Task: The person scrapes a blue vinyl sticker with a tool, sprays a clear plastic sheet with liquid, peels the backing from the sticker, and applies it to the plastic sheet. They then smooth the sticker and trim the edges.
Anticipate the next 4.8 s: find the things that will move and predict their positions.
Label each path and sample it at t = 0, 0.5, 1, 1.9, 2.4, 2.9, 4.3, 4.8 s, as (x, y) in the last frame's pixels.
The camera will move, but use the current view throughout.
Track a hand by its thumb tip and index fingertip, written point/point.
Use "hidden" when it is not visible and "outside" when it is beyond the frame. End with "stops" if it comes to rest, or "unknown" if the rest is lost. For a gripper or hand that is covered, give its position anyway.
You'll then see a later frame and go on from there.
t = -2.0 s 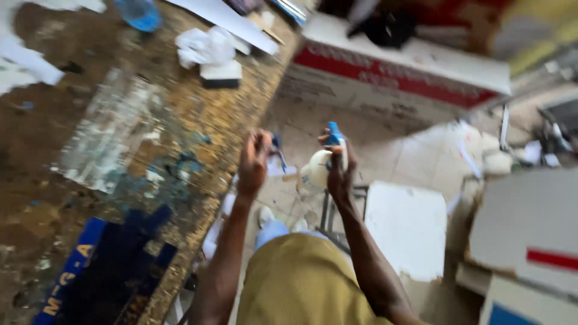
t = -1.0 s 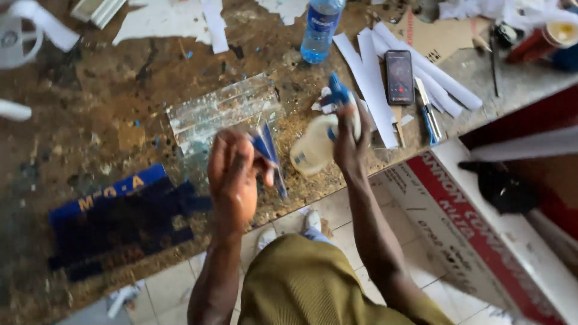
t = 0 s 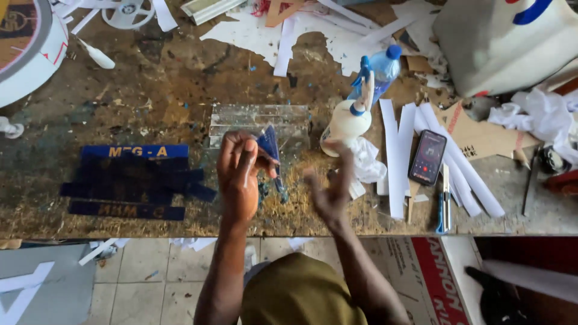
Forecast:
blue MFG - C vinyl sticker: (273, 155) (266, 156) (220, 159) (205, 174) (213, 179) (261, 170) (246, 141) (252, 141)
left hand: (250, 144)/(253, 143) (254, 153)/(258, 156) (193, 161)/(197, 158) (179, 152)/(180, 146) (197, 156)/(196, 150) (237, 145)/(236, 138) (195, 139)/(198, 140) (203, 142)/(204, 138)
right hand: (306, 168)/(329, 142) (271, 170)/(286, 165) (236, 169)/(248, 160) (219, 187)/(216, 167) (248, 207)/(248, 187) (270, 197)/(276, 180) (292, 143)/(301, 135) (302, 145)/(306, 130)

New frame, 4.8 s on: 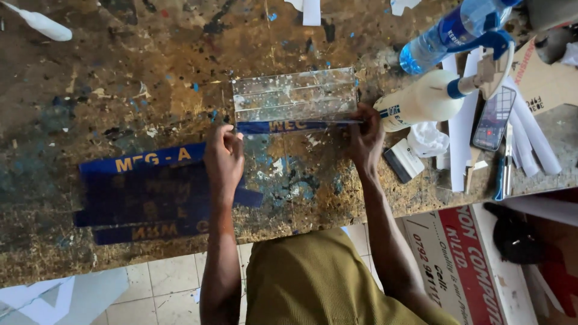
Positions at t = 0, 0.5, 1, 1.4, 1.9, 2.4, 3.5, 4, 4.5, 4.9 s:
left hand: (234, 135)/(233, 129) (235, 139)/(243, 135) (240, 142)/(244, 142) (238, 139)/(242, 140) (239, 139)/(243, 141) (239, 139)/(242, 141) (237, 139)/(243, 142) (233, 142)/(241, 141) (243, 142)/(242, 144) (275, 151)/(274, 130)
right hand: (354, 123)/(360, 104) (354, 118)/(361, 102) (358, 116)/(371, 100) (357, 115)/(372, 98) (359, 115)/(374, 99) (360, 117)/(372, 101) (362, 120)/(375, 97) (360, 119)/(377, 95) (363, 119)/(368, 101) (289, 145)/(281, 132)

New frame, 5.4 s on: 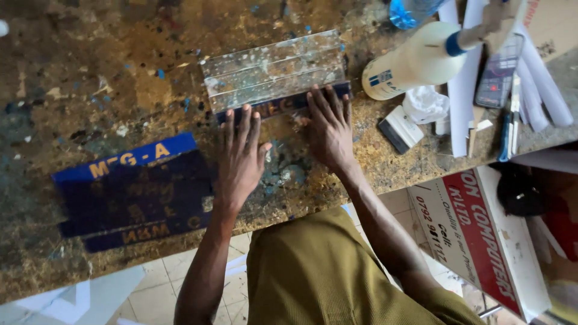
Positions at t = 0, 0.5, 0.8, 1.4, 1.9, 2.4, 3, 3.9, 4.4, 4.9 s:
blue MFG - C vinyl sticker: (284, 104) (288, 104) (290, 106) (309, 109) (309, 109) (296, 110) (292, 109) stops
blue utility knife: (510, 122) (510, 122) (510, 122) (526, 123) (530, 126) (373, 145) (367, 143) (356, 140) stops
left hand: (273, 145)/(259, 115) (278, 140)/(266, 113) (289, 142)/(278, 115) (411, 168)/(416, 143) (403, 154)/(406, 135) (339, 108)/(341, 93) (336, 107)/(337, 95) (334, 105)/(337, 95) (336, 106)/(336, 96) (328, 102)/(335, 93)
right hand: (300, 118)/(308, 94) (348, 104)/(361, 83) (361, 115)/(363, 105) (486, 138)/(508, 125) (506, 133)/(520, 126) (374, 156)/(375, 138) (366, 151)/(368, 133) (359, 149)/(360, 132) stops

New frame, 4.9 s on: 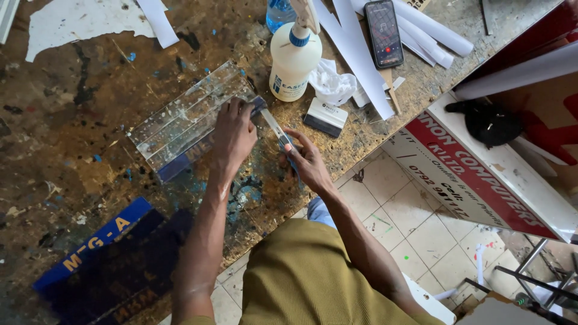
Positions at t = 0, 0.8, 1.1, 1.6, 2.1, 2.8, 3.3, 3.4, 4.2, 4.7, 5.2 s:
blue MFG - C vinyl sticker: (211, 140) (249, 150) (269, 155) (287, 170) (286, 174) (278, 180) (280, 176) stops
clear acrylic strip: (211, 140) (246, 150) (264, 154) (281, 170) stops
blue utility knife: (283, 140) (340, 144) (330, 125) (334, 117) stops
left hand: (248, 119)/(251, 109) (281, 147)/(295, 140) (306, 151)/(318, 143) (329, 160)/(329, 156) (331, 174)/(319, 163) (285, 209)/(260, 189) (278, 205)/(262, 185) (277, 204)/(267, 183) (288, 203)/(267, 182) (271, 207)/(247, 190) (270, 210)/(247, 189)
right hand: (287, 147)/(284, 131) (333, 152)/(339, 133) (340, 135)/(330, 120) (360, 139)/(351, 135) (348, 162)/(344, 158) (293, 193)/(284, 182) (277, 199)/(269, 182) (275, 197)/(265, 181) (288, 196)/(288, 173) (286, 197)/(285, 175) (285, 195)/(283, 175)

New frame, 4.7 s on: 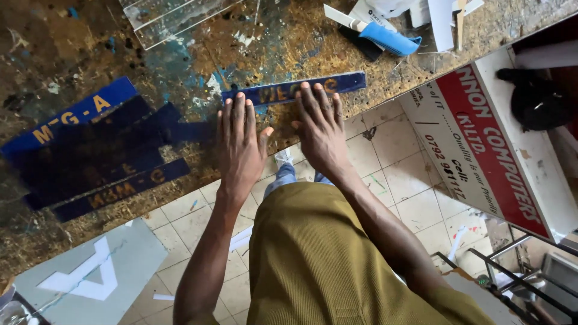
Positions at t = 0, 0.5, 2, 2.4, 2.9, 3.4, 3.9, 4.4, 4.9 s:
left hand: (273, 127)/(249, 101) (270, 129)/(249, 100) (350, 109)/(356, 83) (353, 95)/(358, 73) (351, 87)/(351, 72) (345, 83)/(346, 83) (346, 73)/(346, 80) (352, 68)/(347, 78) (356, 60)/(353, 66)
right hand: (292, 122)/(297, 94) (291, 118)/(295, 92) (355, 112)/(357, 85) (368, 103)/(363, 75) (361, 95)/(365, 87) (359, 89)/(367, 80) (366, 86)/(373, 71) (367, 83)/(372, 77) (373, 74)/(383, 53)

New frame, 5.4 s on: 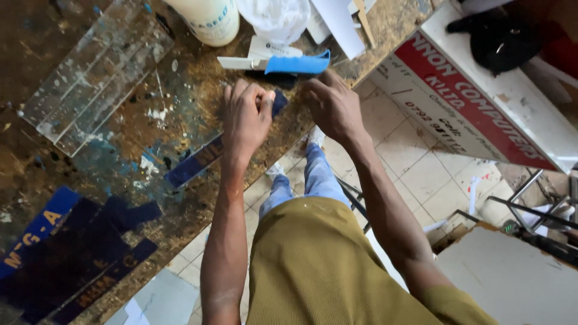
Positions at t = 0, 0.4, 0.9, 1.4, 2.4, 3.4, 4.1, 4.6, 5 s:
left hand: (272, 95)/(262, 103) (275, 96)/(263, 105) (279, 93)/(269, 99) (278, 95)/(272, 103) (279, 96)/(269, 101) (281, 101)/(275, 105) (243, 128)/(234, 116) (171, 178)/(158, 171) (165, 176)/(162, 181)
right hand: (306, 95)/(300, 91) (301, 109)/(300, 106) (297, 119)/(293, 118) (301, 113)/(295, 108) (296, 113)/(292, 114) (308, 115)/(320, 129) (286, 101)/(288, 101) stops

